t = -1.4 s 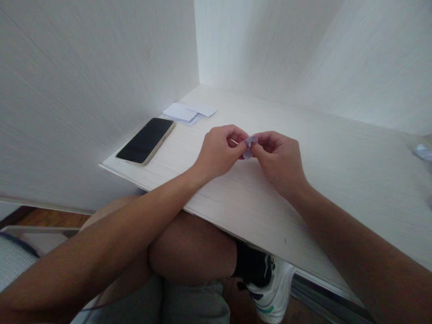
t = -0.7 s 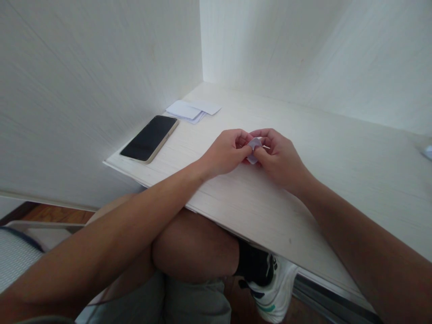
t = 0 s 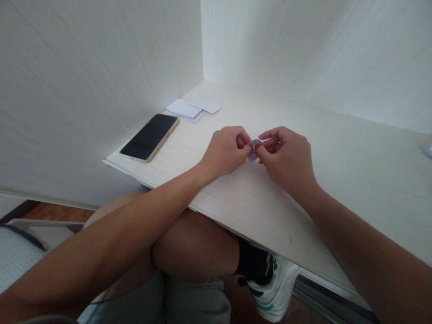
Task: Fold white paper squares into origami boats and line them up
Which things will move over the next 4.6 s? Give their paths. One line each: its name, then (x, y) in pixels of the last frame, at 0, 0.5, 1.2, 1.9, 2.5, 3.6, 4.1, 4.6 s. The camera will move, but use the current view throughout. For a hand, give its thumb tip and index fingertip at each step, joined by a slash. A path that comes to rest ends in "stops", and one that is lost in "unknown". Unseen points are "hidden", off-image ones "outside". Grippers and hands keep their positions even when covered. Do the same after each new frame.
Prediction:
white origami paper boat: (254, 149) (268, 141) (242, 149) (238, 149) (242, 140) (245, 135) (249, 119) (258, 140)
left hand: (251, 146)/(251, 148) (263, 154)/(261, 149) (236, 151)/(237, 153) (237, 153)/(233, 156) (242, 149)/(236, 147) (247, 147)/(239, 144) (252, 139)/(249, 118) (252, 153)/(254, 134)
right hand: (256, 145)/(258, 142) (261, 145)/(264, 137) (249, 156)/(250, 157) (241, 154)/(247, 158) (243, 151)/(249, 150) (250, 145)/(251, 145) (249, 143)/(246, 144) (250, 148)/(248, 150)

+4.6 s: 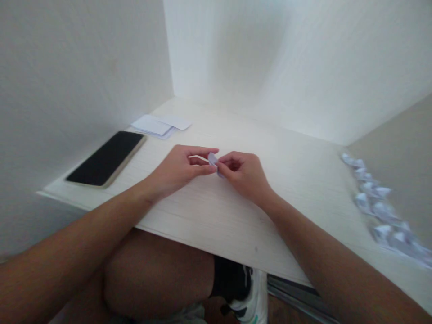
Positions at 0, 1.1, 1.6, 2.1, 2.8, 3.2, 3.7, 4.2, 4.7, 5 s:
white origami paper boat: (214, 163) (330, 160) (351, 177) (354, 176) (351, 178) stops
white paper sheet: (179, 123) (179, 123) (179, 123) (179, 123) (179, 123) (179, 123) (187, 111) (206, 162) (230, 148) (229, 146)
left hand: (216, 170)/(218, 151) (239, 171)/(231, 160) (238, 171)/(232, 164) (235, 172)/(233, 166) (238, 175)/(237, 171) (239, 205)/(239, 207) (228, 233)/(225, 234) (214, 161)/(215, 155) (225, 148)/(222, 140) (222, 145)/(219, 128)
right hand: (216, 164)/(213, 166) (320, 159)/(325, 157) (353, 174)/(362, 171) (358, 172)/(365, 166) (349, 176)/(353, 176) (217, 134)/(220, 116) (187, 114)/(192, 113) (217, 174)/(225, 176) (243, 142)/(249, 137) (243, 143)/(244, 144)

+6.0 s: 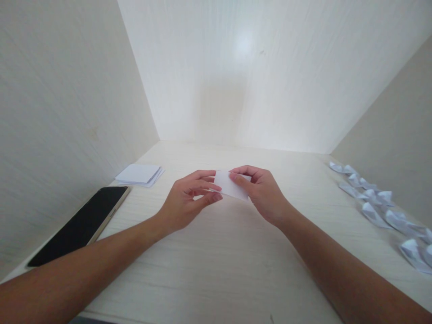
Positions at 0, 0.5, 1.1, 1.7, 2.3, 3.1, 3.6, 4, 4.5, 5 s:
white paper sheet: (232, 184) (225, 186) (226, 190) (221, 183) (222, 181) (223, 181) (223, 184) (224, 187) (225, 191) (221, 186)
left hand: (220, 194)/(222, 191) (218, 189)/(215, 163) (217, 187)/(216, 183) (216, 179)/(209, 177) (217, 179)/(210, 172) (214, 178)/(210, 171) (214, 177)/(211, 170) (215, 178)/(212, 173) (217, 181)/(215, 175) (212, 175)/(210, 171)
right hand: (229, 173)/(228, 177) (227, 187)/(220, 184) (223, 184)/(230, 180) (233, 166)/(231, 172) (225, 172)/(229, 178) (228, 171)/(234, 180) (225, 175)/(228, 172) (226, 177)/(226, 176) (223, 183)/(220, 178) (228, 179)/(228, 176)

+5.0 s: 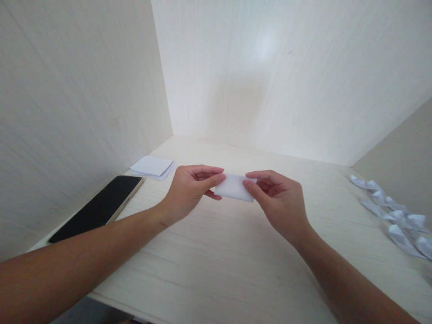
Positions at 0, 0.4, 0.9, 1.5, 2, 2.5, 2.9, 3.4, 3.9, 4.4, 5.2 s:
white paper sheet: (235, 187) (236, 197) (239, 193) (239, 198) (238, 198) (237, 198) (236, 199) (242, 198) (241, 198) (235, 204) (229, 187)
left hand: (228, 175)/(225, 171) (233, 184)/(231, 179) (238, 187)/(233, 180) (236, 187)/(235, 180) (235, 186)/(235, 179) (236, 185)/(234, 179) (234, 185)/(235, 179) (236, 187)/(237, 176) (237, 186)/(240, 179) (235, 185)/(236, 182) (225, 176)/(222, 170)
right hand: (244, 181)/(244, 178) (235, 187)/(234, 187) (237, 182)/(240, 188) (237, 181)/(237, 184) (236, 184)/(238, 176) (235, 185)/(238, 177) (231, 188)/(237, 177) (235, 184)/(240, 181) (240, 183)/(237, 180) (234, 189)/(229, 183) (239, 185)/(240, 177)

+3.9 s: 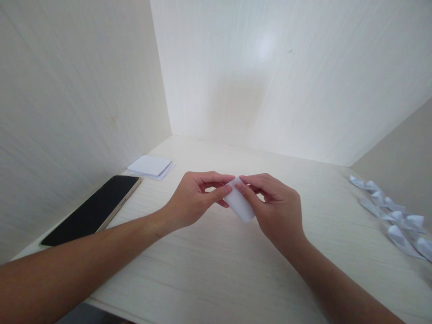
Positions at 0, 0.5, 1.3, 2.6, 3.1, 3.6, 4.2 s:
white paper sheet: (240, 199) (233, 206) (227, 188) (230, 190) (232, 207) (230, 201) (239, 196)
left hand: (236, 187)/(239, 179) (233, 186)/(235, 182) (224, 177)/(221, 170) (226, 181)/(224, 175) (232, 196)/(231, 182) (238, 214)/(236, 205) (236, 190)/(235, 200)
right hand: (238, 184)/(236, 181) (233, 190)/(228, 184) (237, 186)/(238, 177) (239, 183)/(238, 179) (230, 195)/(233, 207) (234, 192)/(237, 205) (239, 184)/(241, 197)

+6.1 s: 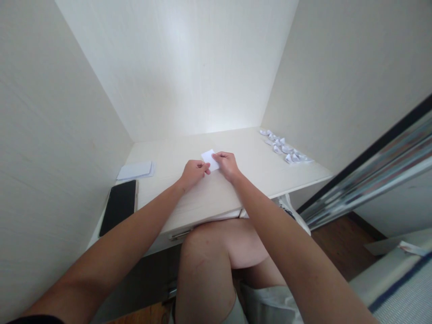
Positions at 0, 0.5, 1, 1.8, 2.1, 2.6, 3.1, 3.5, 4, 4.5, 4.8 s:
white paper sheet: (211, 160) (211, 158) (212, 158) (212, 157) (211, 159) (213, 162) (221, 167) (221, 166) (225, 163) stops
left hand: (211, 164)/(209, 164) (213, 167)/(211, 168) (213, 168)/(211, 167) (211, 160)/(209, 158) (209, 158)/(208, 161) (215, 159)/(211, 162) (222, 164)/(220, 165) (223, 164)/(221, 168) (222, 163)/(218, 158) (224, 167)/(220, 161) (224, 167)/(221, 163)

